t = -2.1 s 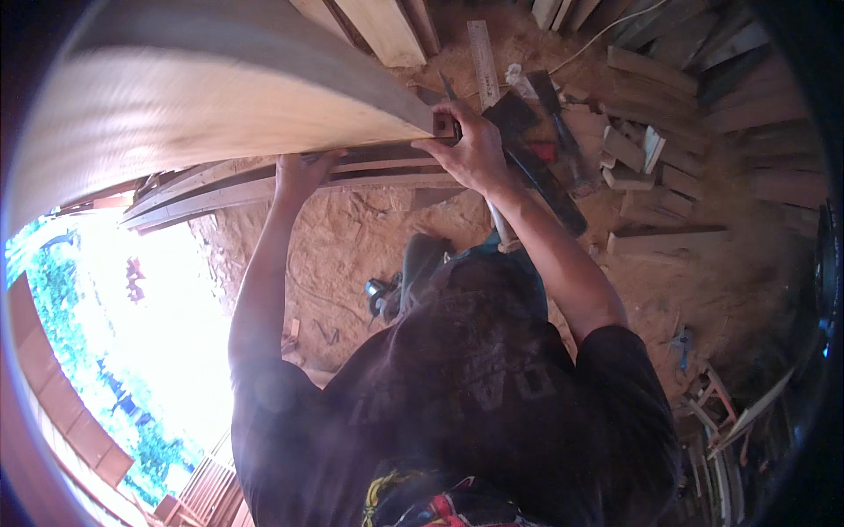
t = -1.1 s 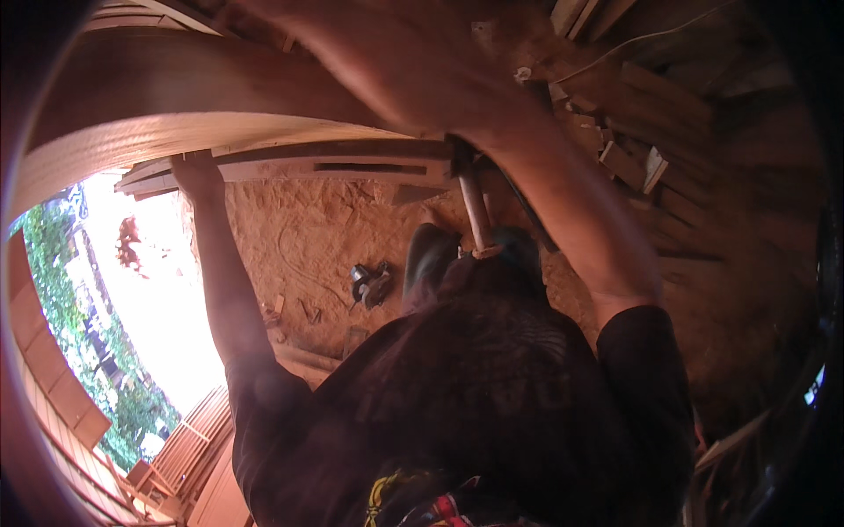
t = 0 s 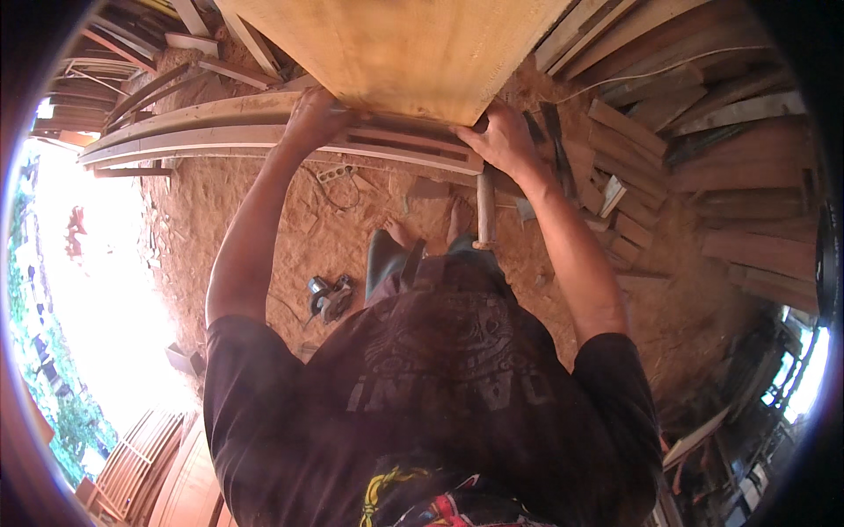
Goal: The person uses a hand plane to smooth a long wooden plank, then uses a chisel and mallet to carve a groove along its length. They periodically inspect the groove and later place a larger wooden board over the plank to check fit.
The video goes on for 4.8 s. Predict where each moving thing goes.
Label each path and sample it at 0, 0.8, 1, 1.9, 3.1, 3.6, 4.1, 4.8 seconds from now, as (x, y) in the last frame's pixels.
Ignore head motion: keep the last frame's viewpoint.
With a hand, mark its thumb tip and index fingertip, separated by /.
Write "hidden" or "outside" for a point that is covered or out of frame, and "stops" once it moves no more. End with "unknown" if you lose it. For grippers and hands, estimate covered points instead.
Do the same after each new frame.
wide wooden board: (402, 50) (417, 49) (418, 53) (390, 40) (264, 30) (282, 127) (279, 145) (236, 105)
left hand: (368, 114)/(355, 91) (368, 115)/(356, 87) (371, 117)/(360, 90) (370, 113)/(356, 86) (118, 59)/outside (131, 61)/(150, 43) (103, 98)/(122, 76) (104, 64)/(126, 31)
right hand: (453, 125)/(456, 102) (459, 128)/(468, 104) (457, 127)/(469, 101) (493, 148)/(510, 130) (445, 132)/(457, 105) (445, 150)/(435, 109) (445, 154)/(420, 108) (439, 155)/(457, 98)

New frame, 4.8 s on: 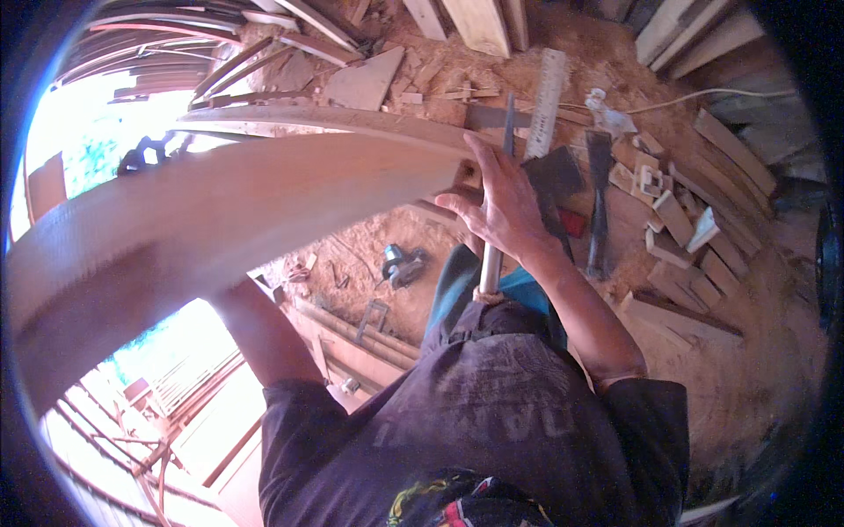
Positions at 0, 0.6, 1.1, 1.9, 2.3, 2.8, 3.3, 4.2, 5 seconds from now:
wide wooden board: (211, 224) (257, 94) (257, 109) (267, 74) (267, 135) (268, 107) (247, 206) (295, 101) (395, 55)
metal try square with red handle: (545, 112) (545, 112) (545, 112) (545, 112) (545, 112) (551, 127) (640, 92) (644, 104) (565, 144)
black square-headed hammer: (555, 195) (555, 195) (589, 214) (642, 223) (638, 234) stops
left hand: (122, 216)/(131, 154) (71, 223)/(87, 118) (72, 217)/(94, 109) (88, 188)/(120, 112) (78, 237)/(101, 106) (98, 196)/(106, 125) (121, 185)/(138, 144) (241, 110)/(268, 82) (248, 80)/(298, 51)
right hand: (447, 196)/(471, 132) (554, 234)/(578, 214) (570, 243)/(607, 225) (591, 234)/(621, 222) (587, 250)/(621, 243) (553, 211)/(566, 184) (538, 156)/(542, 128) (539, 151)/(547, 145) (604, 125)/(580, 112)

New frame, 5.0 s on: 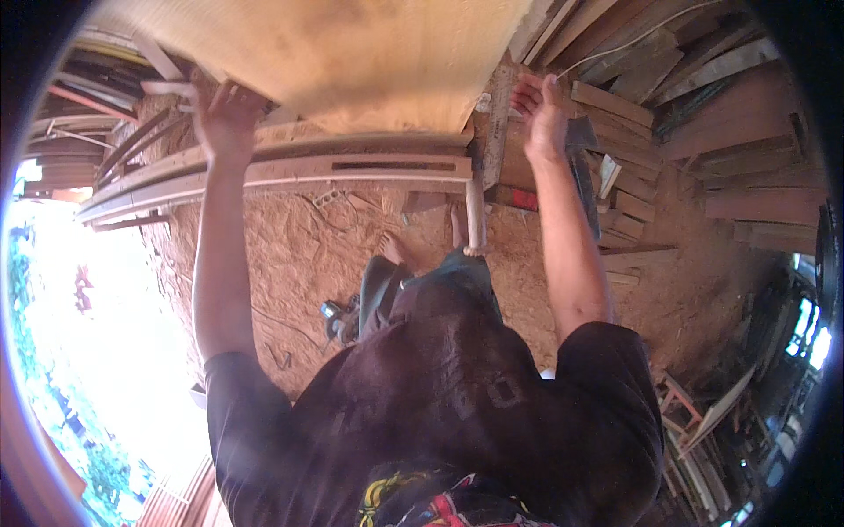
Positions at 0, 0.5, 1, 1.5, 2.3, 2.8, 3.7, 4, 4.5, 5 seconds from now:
wide wooden board: (350, 55) (272, 41) (250, 135) (276, 140) (242, 176) (363, 74) (388, 48) (203, 242) (214, 242) (221, 252)
metal try square with red handle: (496, 138) (496, 138) (496, 138) (496, 138) (483, 144) (516, 133) (561, 22) (321, 116) (315, 156) (277, 158)
left hand: (204, 79)/(248, 62) (229, 67)/(249, 59) (97, 89)/(121, 63) (70, 88)/(99, 68) (89, 94)/(126, 55) (154, 42)/(168, 35) (144, 40)/(191, 16) (60, 125)/(114, 67) (62, 107)/(110, 55) (83, 118)/(117, 78)
right hand: (531, 79)/(504, 81) (452, 70)/(424, 78) (447, 157)/(435, 123) (435, 162)/(428, 124) (488, 218)/(496, 186) (495, 194)/(511, 170) (503, 78)/(504, 72) (411, 102)/(401, 96) (390, 124)/(376, 125) (337, 136)/(324, 135)

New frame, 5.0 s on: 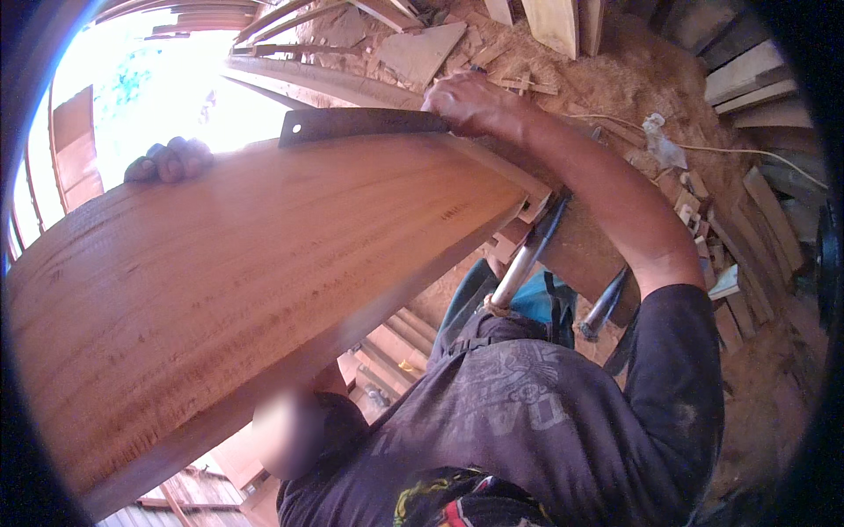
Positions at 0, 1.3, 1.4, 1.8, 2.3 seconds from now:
wide wooden board: (244, 283) (275, 61) (303, 31) (506, 60) (523, 50)
metal try square with red handle: (376, 121) (599, 179) (597, 183) hidden hidden
left hand: (141, 174)/(153, 155) (362, 127)/(353, 97) (403, 133)/(394, 97) (451, 134)/(452, 106) (456, 133)/(452, 91)
right hand: (444, 119)/(432, 113) (579, 243)/(599, 216) (578, 235)/(598, 209) (528, 181)/(552, 152) (530, 175)/(562, 154)

